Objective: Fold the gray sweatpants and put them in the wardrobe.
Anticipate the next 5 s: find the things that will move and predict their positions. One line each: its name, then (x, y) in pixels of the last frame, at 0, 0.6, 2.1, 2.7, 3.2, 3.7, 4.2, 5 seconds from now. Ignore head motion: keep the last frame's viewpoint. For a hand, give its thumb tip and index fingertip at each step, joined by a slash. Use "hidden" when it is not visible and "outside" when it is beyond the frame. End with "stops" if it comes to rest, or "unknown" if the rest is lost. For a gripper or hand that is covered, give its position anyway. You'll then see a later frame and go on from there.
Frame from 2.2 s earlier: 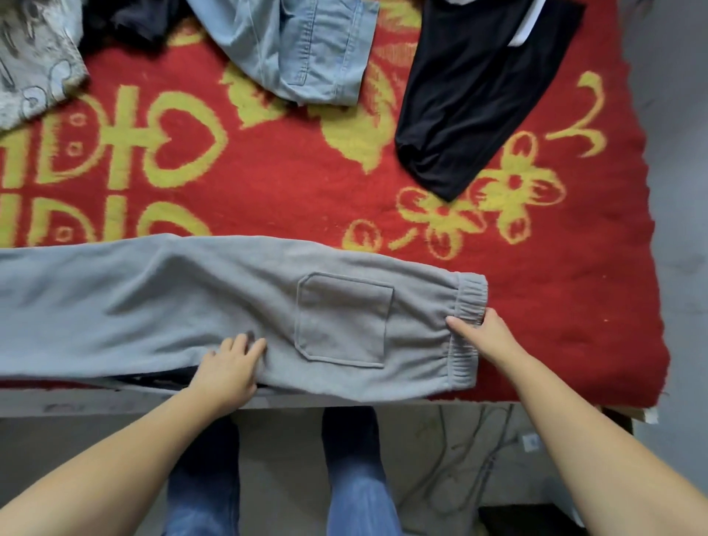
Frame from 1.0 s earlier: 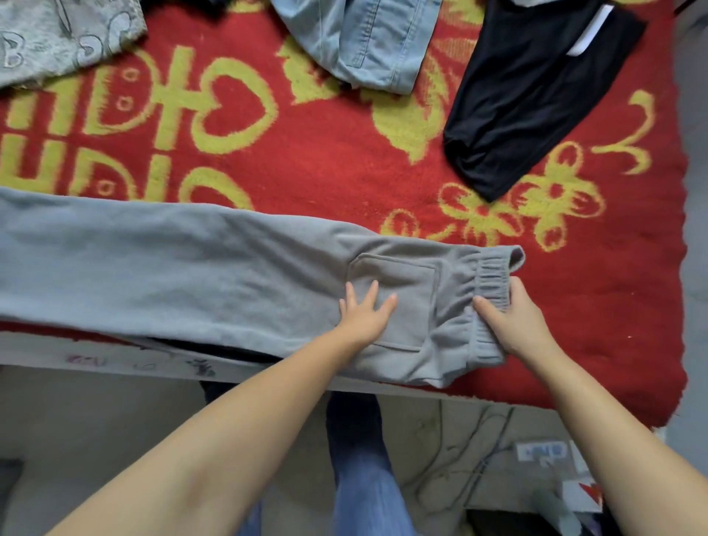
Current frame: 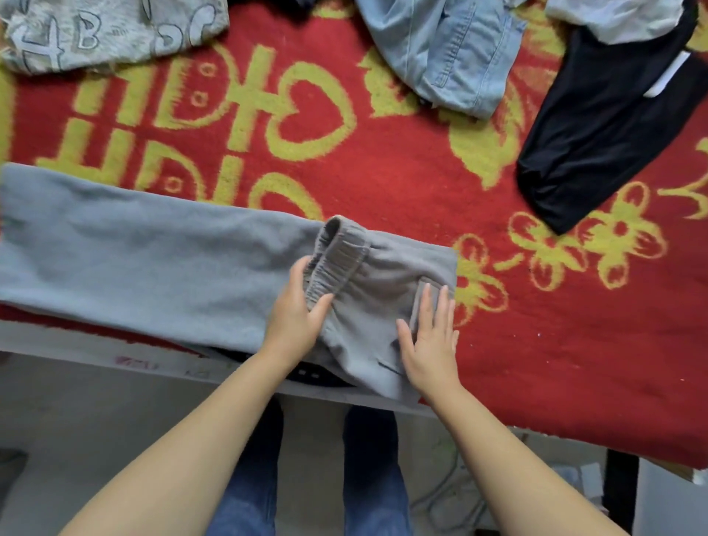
gray sweatpants: (238, 276) (230, 278) (162, 267) outside outside outside outside outside
left hand: (331, 294)/(315, 254) (326, 305)/(298, 261) (180, 298)/(162, 265) outside outside outside outside outside
right hand: (398, 319)/(427, 283) (408, 317)/(412, 304) (239, 260)/(256, 260) outside outside/(21, 136) outside/(3, 105) outside outside

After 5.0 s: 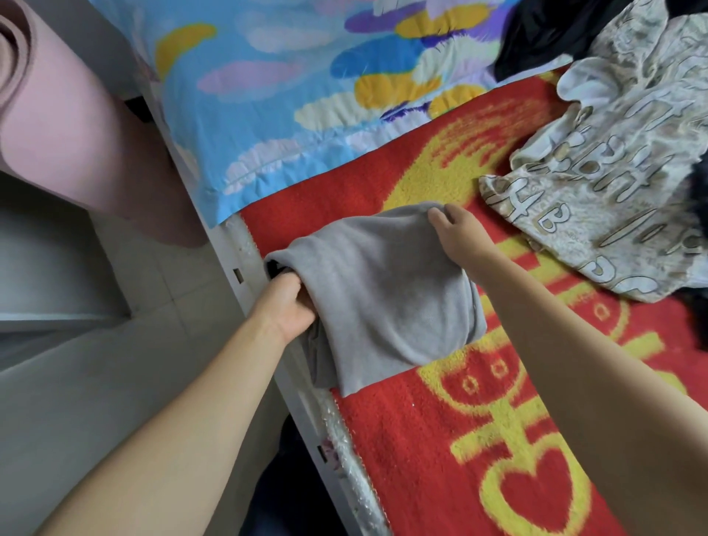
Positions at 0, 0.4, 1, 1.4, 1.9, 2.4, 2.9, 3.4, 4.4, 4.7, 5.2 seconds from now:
gray sweatpants: (382, 293) (369, 290) (365, 300) (372, 289) (377, 303) (357, 342) hidden hidden outside outside outside
left hand: (315, 259)/(331, 255) (315, 254)/(325, 262) (357, 266)/(338, 228) (398, 350)/(373, 293) (370, 368)/(365, 319) (295, 290)/(322, 239) outside unknown
right hand: (433, 208)/(437, 228) (433, 201)/(439, 225) (384, 244)/(377, 215) (410, 346)/(385, 302) (420, 342)/(398, 306) (418, 280)/(378, 250) outside unknown

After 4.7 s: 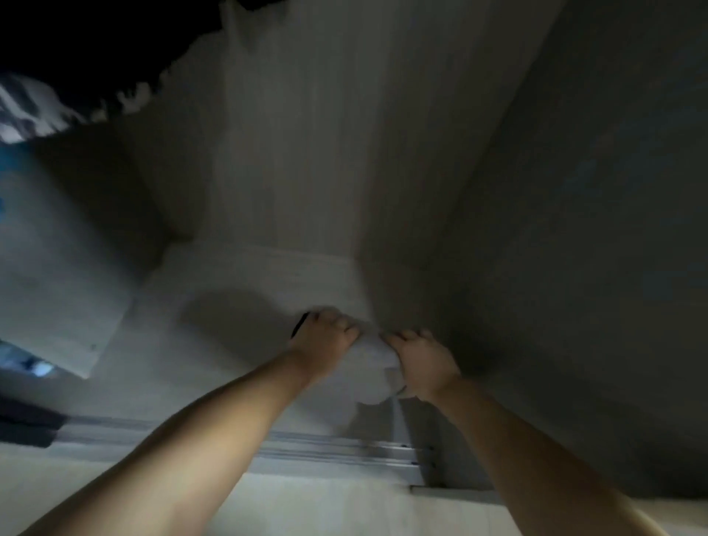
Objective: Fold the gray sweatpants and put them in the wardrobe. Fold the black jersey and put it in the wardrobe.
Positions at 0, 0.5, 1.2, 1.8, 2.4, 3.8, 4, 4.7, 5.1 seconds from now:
gray sweatpants: (363, 359) (384, 334) (394, 337) (394, 337) hidden hidden hidden hidden hidden
left hand: (341, 335)/(356, 319) (362, 352)/(370, 342) (367, 358)/(377, 331) outside unknown
right hand: (397, 380)/(380, 331) (411, 352)/(395, 331) (416, 372)/(418, 361) outside unknown

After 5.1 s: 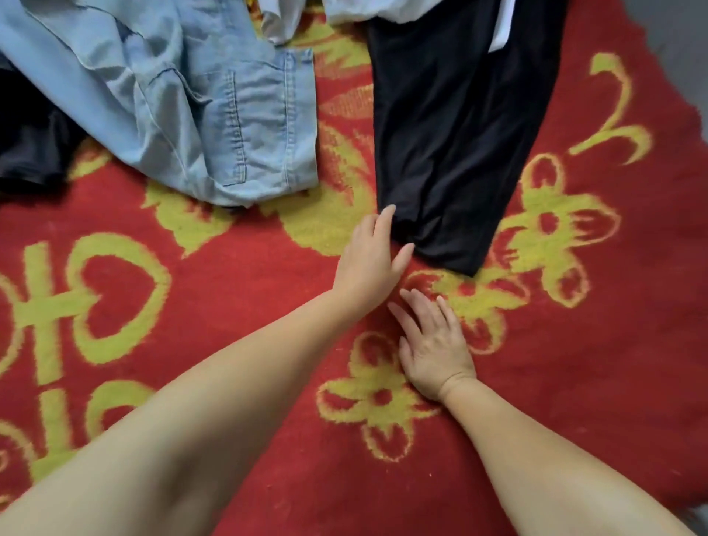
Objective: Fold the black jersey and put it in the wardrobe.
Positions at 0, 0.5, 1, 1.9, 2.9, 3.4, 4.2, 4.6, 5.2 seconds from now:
black jersey with white sleeves: (459, 122) (433, 136) (178, 198) hidden hidden hidden hidden hidden hidden
left hand: (409, 242)/(391, 203) (322, 224)/(336, 211) unknown
right hand: (401, 337)/(398, 304) (412, 339)/(405, 309) (372, 153)/(354, 98) unknown

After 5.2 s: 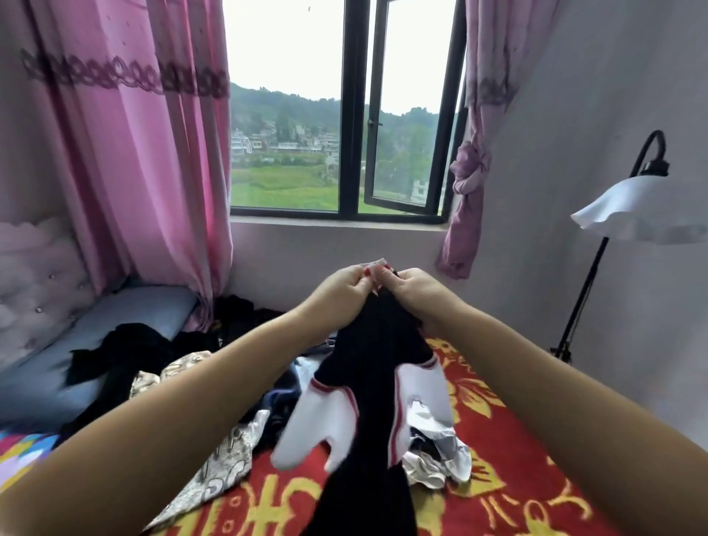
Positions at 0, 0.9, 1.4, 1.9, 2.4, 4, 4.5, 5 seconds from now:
black jersey with white sleeves: (371, 409) (379, 407) (377, 413) (333, 403) (309, 413) (270, 453) (277, 407) (299, 351)
left hand: (373, 275)/(388, 281) (382, 293)/(373, 258) (395, 282)/(393, 284) (373, 304)/(370, 303) (348, 302)/(342, 305) (251, 349)/(248, 356) (248, 286)/(243, 296) (265, 327)/(236, 343)
right hand: (371, 263)/(374, 296) (402, 297)/(375, 294) (410, 351)/(413, 326) (365, 438)/(364, 446) (351, 413)/(333, 389) (390, 440)/(404, 454) (408, 353)/(401, 356) (437, 322)/(428, 324)

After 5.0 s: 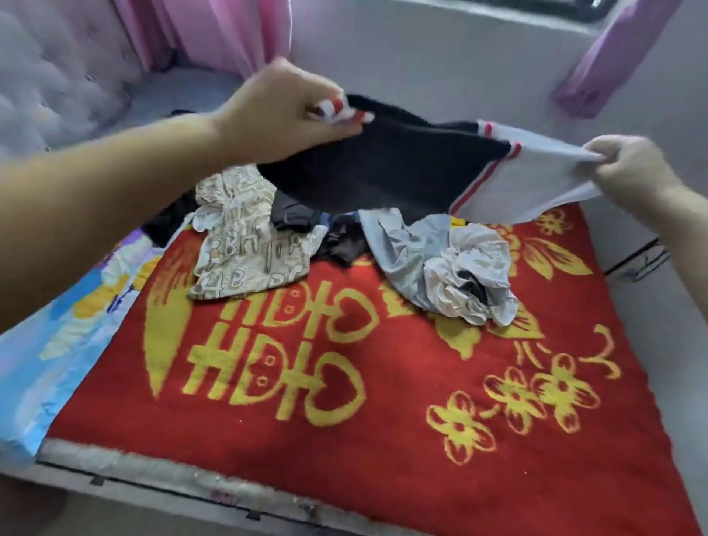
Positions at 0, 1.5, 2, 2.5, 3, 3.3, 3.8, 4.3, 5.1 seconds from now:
black jersey with white sleeves: (393, 166) (377, 366) (377, 368) (377, 360) (366, 360) (367, 363) (367, 355) (367, 327) (369, 323)
left hand: (367, 112)/(322, 131) (415, 466)/(424, 463) (401, 471)/(400, 437) (348, 407)/(359, 411) (374, 433)/(377, 399) (325, 456)/(357, 436) (331, 439)/(346, 438) (347, 367)/(341, 363) (337, 395)/(353, 368)
right hand: (588, 163)/(570, 163) (466, 392)/(467, 393) (466, 421)/(476, 422) (375, 419)/(373, 405) (390, 447)/(383, 416) (413, 493)/(390, 465) (405, 447)/(395, 437) (398, 366)/(398, 357) (395, 398)/(374, 369)

